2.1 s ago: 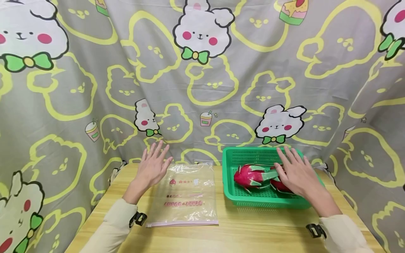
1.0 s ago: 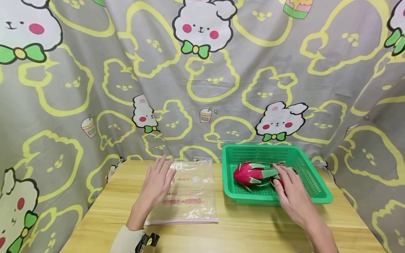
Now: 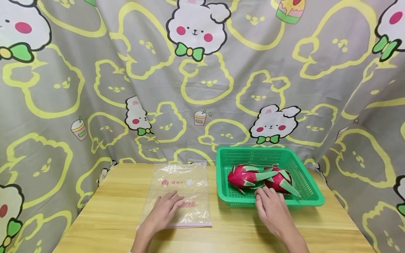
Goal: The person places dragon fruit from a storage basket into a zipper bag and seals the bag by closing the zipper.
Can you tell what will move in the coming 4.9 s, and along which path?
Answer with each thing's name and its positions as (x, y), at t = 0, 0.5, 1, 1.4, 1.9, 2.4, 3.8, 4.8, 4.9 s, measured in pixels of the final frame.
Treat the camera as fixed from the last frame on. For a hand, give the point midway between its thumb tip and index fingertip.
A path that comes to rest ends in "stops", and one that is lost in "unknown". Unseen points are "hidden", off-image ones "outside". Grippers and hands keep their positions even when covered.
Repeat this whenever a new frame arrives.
clear zipper bag: (178, 194) (178, 194) (179, 195) (179, 194) (182, 193) (181, 187) (186, 195) (171, 163) (169, 163)
left hand: (183, 203) (184, 222) (181, 218) (186, 212) (185, 203) (180, 203) (184, 210) (157, 183) (155, 182)

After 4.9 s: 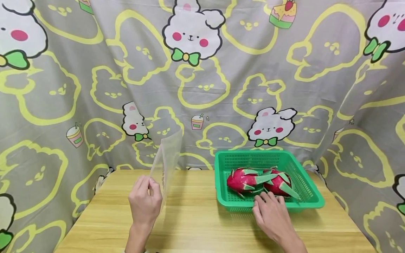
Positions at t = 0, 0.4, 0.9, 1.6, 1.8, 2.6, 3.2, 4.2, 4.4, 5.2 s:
clear zipper bag: (166, 167) (166, 167) (171, 170) (187, 183) (192, 187) (186, 181) (187, 188) (175, 197) (172, 195) (172, 195)
left hand: (152, 187) (151, 185) (157, 185) (174, 190) (179, 191) (153, 187) (162, 188) (162, 186) (160, 184) (165, 180)
right hand: (257, 207) (248, 199) (204, 190) (201, 199) (205, 195) (221, 189) (211, 191) (211, 191) (219, 189) (254, 157)

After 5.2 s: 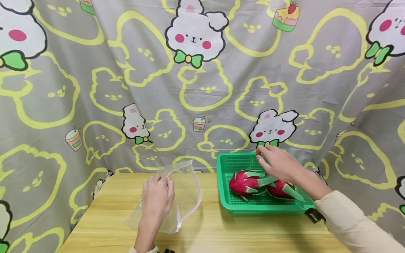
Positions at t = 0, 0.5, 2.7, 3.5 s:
pink dragon fruit: (280, 188) (280, 188) (296, 171) (289, 163)
right hand: (258, 160) (275, 170) (298, 167) (295, 162)

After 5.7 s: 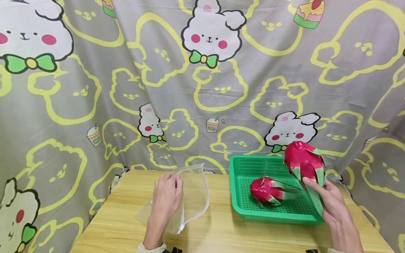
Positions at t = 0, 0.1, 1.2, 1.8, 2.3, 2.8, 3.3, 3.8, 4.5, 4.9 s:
pink dragon fruit: (305, 164) (303, 165) (293, 171) (286, 173) (279, 174) (269, 177) (259, 178) (253, 180) (245, 182) (236, 184)
right hand: (310, 177) (309, 176) (305, 176) (297, 176) (291, 177) (283, 180) (274, 182) (267, 185) (260, 187) (250, 190)

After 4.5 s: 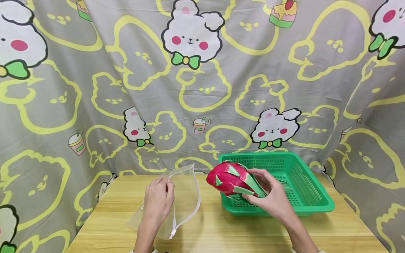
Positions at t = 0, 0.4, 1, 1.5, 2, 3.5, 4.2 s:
clear zipper bag: (175, 203) (175, 204) (174, 206) (172, 208) (171, 209) stops
pink dragon fruit: (232, 180) (223, 182) (205, 194) (199, 198) (193, 202) (183, 213) (180, 216)
right hand: (246, 184) (237, 187) (217, 198) (207, 204) (200, 207) (191, 209) (189, 208)

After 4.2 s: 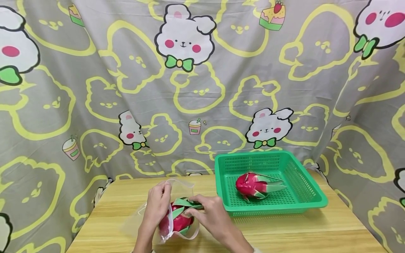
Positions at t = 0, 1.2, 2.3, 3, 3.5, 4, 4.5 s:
left hand: (165, 191) (165, 190) (160, 191) (158, 192) (157, 191) (156, 191) (152, 192)
right hand: (186, 209) (180, 215) (197, 201) (197, 213) (196, 209) (198, 205) (200, 201)

